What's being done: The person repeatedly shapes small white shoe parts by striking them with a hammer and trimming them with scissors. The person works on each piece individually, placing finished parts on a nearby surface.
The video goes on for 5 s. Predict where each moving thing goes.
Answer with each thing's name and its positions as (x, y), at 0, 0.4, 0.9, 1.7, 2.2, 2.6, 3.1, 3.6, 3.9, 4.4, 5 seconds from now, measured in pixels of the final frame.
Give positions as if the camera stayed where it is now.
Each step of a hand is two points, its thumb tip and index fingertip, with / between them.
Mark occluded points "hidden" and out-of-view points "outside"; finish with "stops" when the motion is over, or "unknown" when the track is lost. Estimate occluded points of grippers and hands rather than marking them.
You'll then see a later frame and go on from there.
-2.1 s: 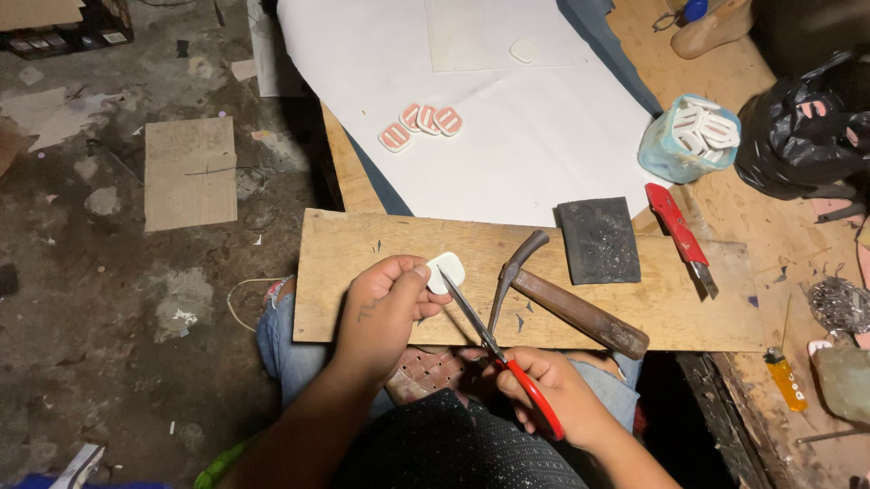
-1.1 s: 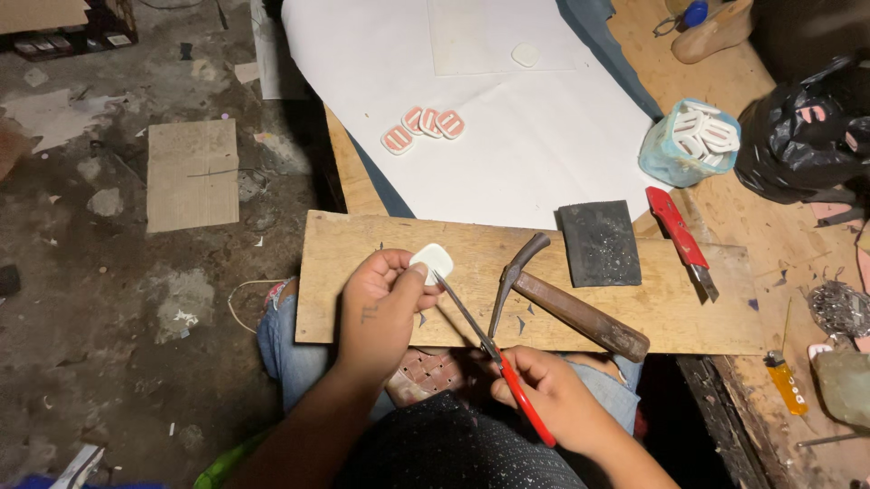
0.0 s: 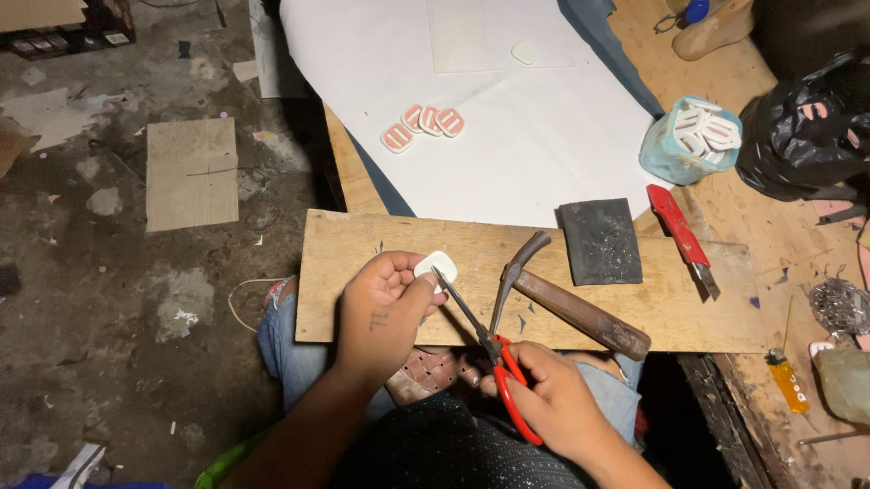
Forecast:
red-handled scissors: (492, 349) (492, 348) (495, 353) (503, 359) (500, 357) (614, 248) (617, 231) stops
wooden-handled hammer: (561, 304) (561, 304) (561, 304) (561, 304) (561, 304) (561, 304) (564, 307) (568, 349) (545, 356) (545, 361) (562, 352)
small white and pink buckle piece: (435, 270) (434, 270) (435, 275) (438, 277) (438, 280) (434, 277) (449, 284) (457, 283) (473, 283) (477, 321) (465, 283)
left hand: (428, 279)/(429, 264) (426, 281)/(430, 266) (417, 267)/(430, 260) (419, 264)/(438, 276) (420, 267)/(436, 279) (429, 284)/(432, 257) (432, 287)/(438, 269) (441, 289)/(442, 284) (460, 300)/(463, 294) (458, 318)/(463, 319) (459, 304)/(459, 292)
right hand: (498, 383)/(498, 370) (497, 384)/(498, 363) (501, 392)/(505, 372) (502, 388)/(500, 386) (498, 389)/(508, 393) (620, 288)/(643, 259) (567, 300)/(582, 277) (540, 352)/(544, 315) (507, 370)/(500, 336) (512, 380)/(505, 351) (513, 328)/(532, 317)

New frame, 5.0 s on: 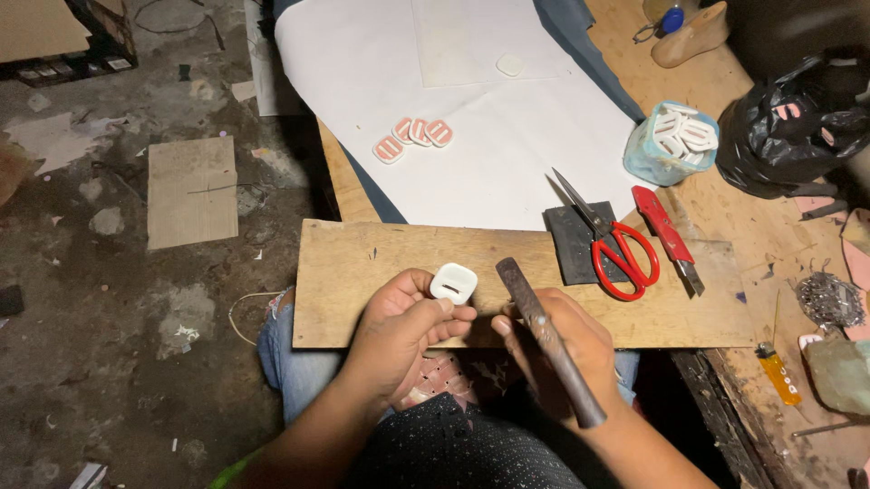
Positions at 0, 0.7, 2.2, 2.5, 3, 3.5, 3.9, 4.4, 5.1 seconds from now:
wooden-handled hammer: (546, 346) (542, 347) (547, 290) (529, 287) (516, 310) (514, 316) (512, 304) (531, 294) (543, 353)
small white and pink buckle piece: (454, 284) (465, 318) (459, 286) (458, 283) (458, 282) (456, 276) (452, 278) (458, 283) (452, 286)
left hand: (448, 304)/(448, 293) (450, 319)/(454, 309) (449, 305)/(453, 293) (443, 302)/(449, 294) (430, 296)/(445, 280) (443, 298)/(449, 284) (448, 301)/(446, 289) (459, 302)/(449, 289) (441, 291)/(445, 270)
right hand: (498, 324)/(516, 313) (499, 344)/(506, 324) (523, 298)/(533, 274) (503, 294)/(507, 283) (480, 317)/(483, 287) (491, 314)/(483, 272) (481, 302)/(480, 262) (507, 292)/(515, 250) (508, 362)/(505, 311)

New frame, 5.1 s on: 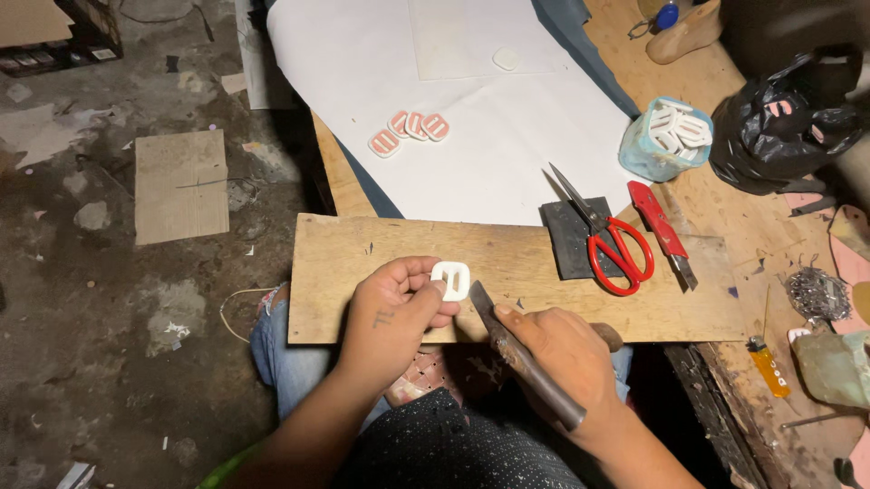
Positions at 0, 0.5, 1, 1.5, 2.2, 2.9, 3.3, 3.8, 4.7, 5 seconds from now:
wooden-handled hammer: (541, 348) (537, 350) (535, 352) (526, 351) (537, 353) (520, 306) (493, 292) (488, 297) (540, 358) (534, 358)
small white and pink buckle piece: (450, 281) (462, 292) (464, 293) (464, 293) (470, 307) (442, 282) (435, 276) (434, 277) (439, 298) (445, 312)
left hand: (438, 287)/(442, 266) (443, 299)/(456, 278) (450, 302)/(459, 286) (444, 298)/(456, 285) (455, 312)/(471, 305) (429, 315)/(439, 294) (433, 311)/(438, 292) (432, 312)/(436, 298) (423, 292)/(432, 283) (442, 319)/(449, 306)
right hand: (506, 357)/(504, 306) (498, 355)/(490, 305) (500, 358)/(500, 308) (493, 368)/(483, 316) (495, 352)/(491, 311) (488, 313)/(491, 285) (465, 294)/(461, 258) (456, 300)/(459, 270) (496, 359)/(504, 352) (486, 364)/(503, 366)

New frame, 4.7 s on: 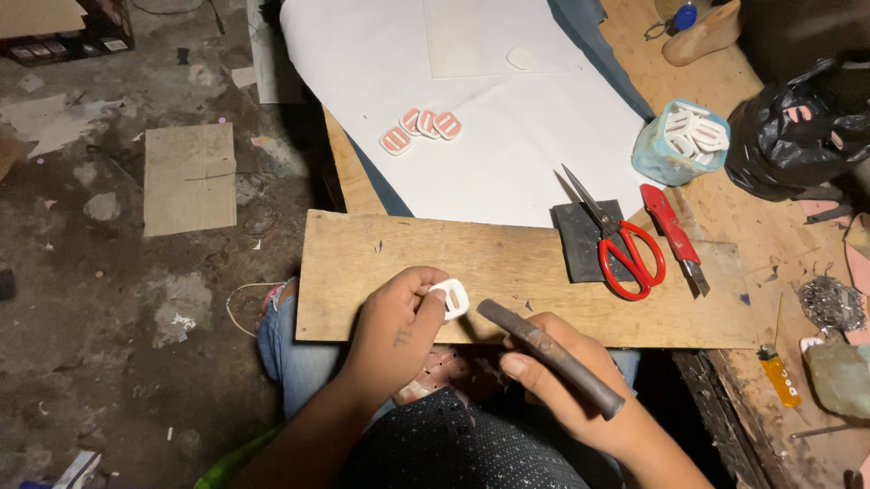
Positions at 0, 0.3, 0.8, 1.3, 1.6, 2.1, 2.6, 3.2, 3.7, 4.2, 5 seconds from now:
wooden-handled hammer: (551, 363) (545, 361) (536, 369) (536, 373) (534, 368) (530, 363) (540, 309) (519, 312) (521, 315) (556, 301) (547, 297)
small white and pink buckle piece: (450, 299) (456, 314) (453, 325) (449, 310) (463, 317) (460, 313) (450, 287) (449, 284) (448, 284) (454, 275) (637, 178)
left hand: (434, 293)/(443, 283) (453, 321)/(460, 307) (447, 330)/(459, 321) (444, 322)/(453, 303) (446, 325)/(456, 309) (448, 316)/(454, 296) (431, 313)/(438, 299) (436, 301)/(436, 299) (435, 300)/(437, 297) (448, 292)/(443, 277) (466, 242)/(455, 232)
right hand: (507, 362)/(515, 356) (497, 367)/(513, 369) (485, 377)/(484, 358) (486, 379)/(494, 361) (478, 367)/(486, 349) (484, 372)/(499, 361) (505, 311)/(511, 283) (484, 315)/(479, 278) (489, 317)/(481, 276) (516, 299)/(507, 260) (647, 182)/(650, 170)

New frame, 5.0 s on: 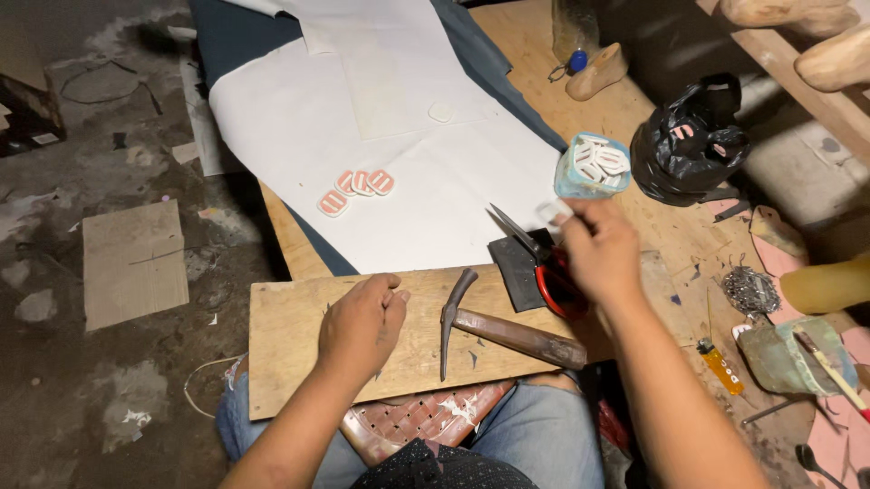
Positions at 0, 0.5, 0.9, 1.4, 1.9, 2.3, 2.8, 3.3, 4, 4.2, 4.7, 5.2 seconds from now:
red-handled scissors: (544, 258) (544, 258) (544, 258) (544, 258) (544, 258) (544, 255) (559, 249) (468, 382) (461, 382) (461, 383) (459, 382) (466, 381)
small white and pink buckle piece: (381, 182) (381, 182) (381, 182) (378, 177) (422, 273) (413, 327) (402, 325) (389, 301) (391, 308) (390, 310) (389, 309) (384, 319)
left hand: (407, 295)/(397, 286) (411, 291)/(397, 287) (408, 288)/(395, 288) (407, 285)/(393, 285) (395, 282)/(398, 263) (414, 341)/(410, 308) (392, 337)/(394, 319) (371, 314)/(379, 311) (372, 317)/(384, 319) (370, 318)/(384, 320) (370, 317)/(382, 319) (363, 316)/(370, 308)
right hand: (562, 215)/(563, 203) (579, 187)/(572, 199) unknown

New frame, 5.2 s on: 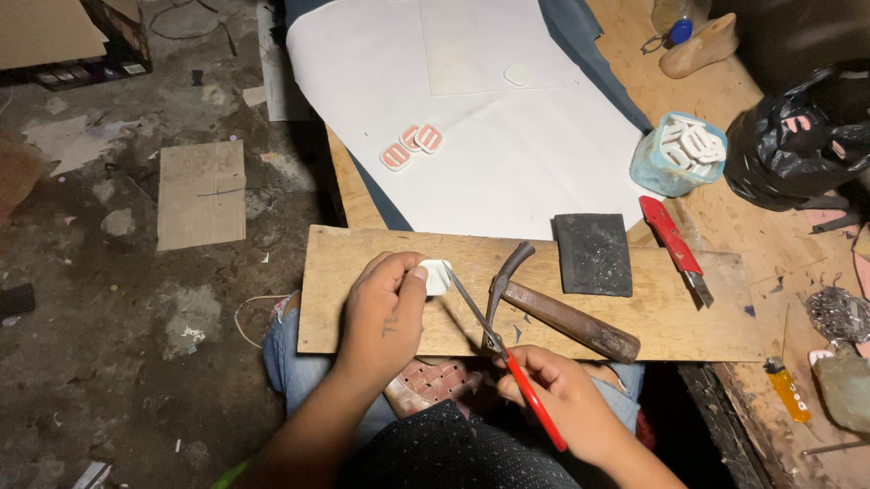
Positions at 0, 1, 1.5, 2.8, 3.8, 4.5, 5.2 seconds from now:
left hand: (419, 268)/(426, 262) (422, 273)/(434, 280) (425, 279)/(427, 258) (427, 282)/(436, 283) (421, 280)/(416, 264) (421, 283)/(419, 269) (420, 286)/(421, 273)
right hand: (502, 386)/(497, 371) (505, 387)/(503, 374) (508, 391)/(500, 383) (511, 397)/(509, 398) (509, 394)/(512, 365) (514, 390)/(508, 367) (509, 391)/(498, 362)

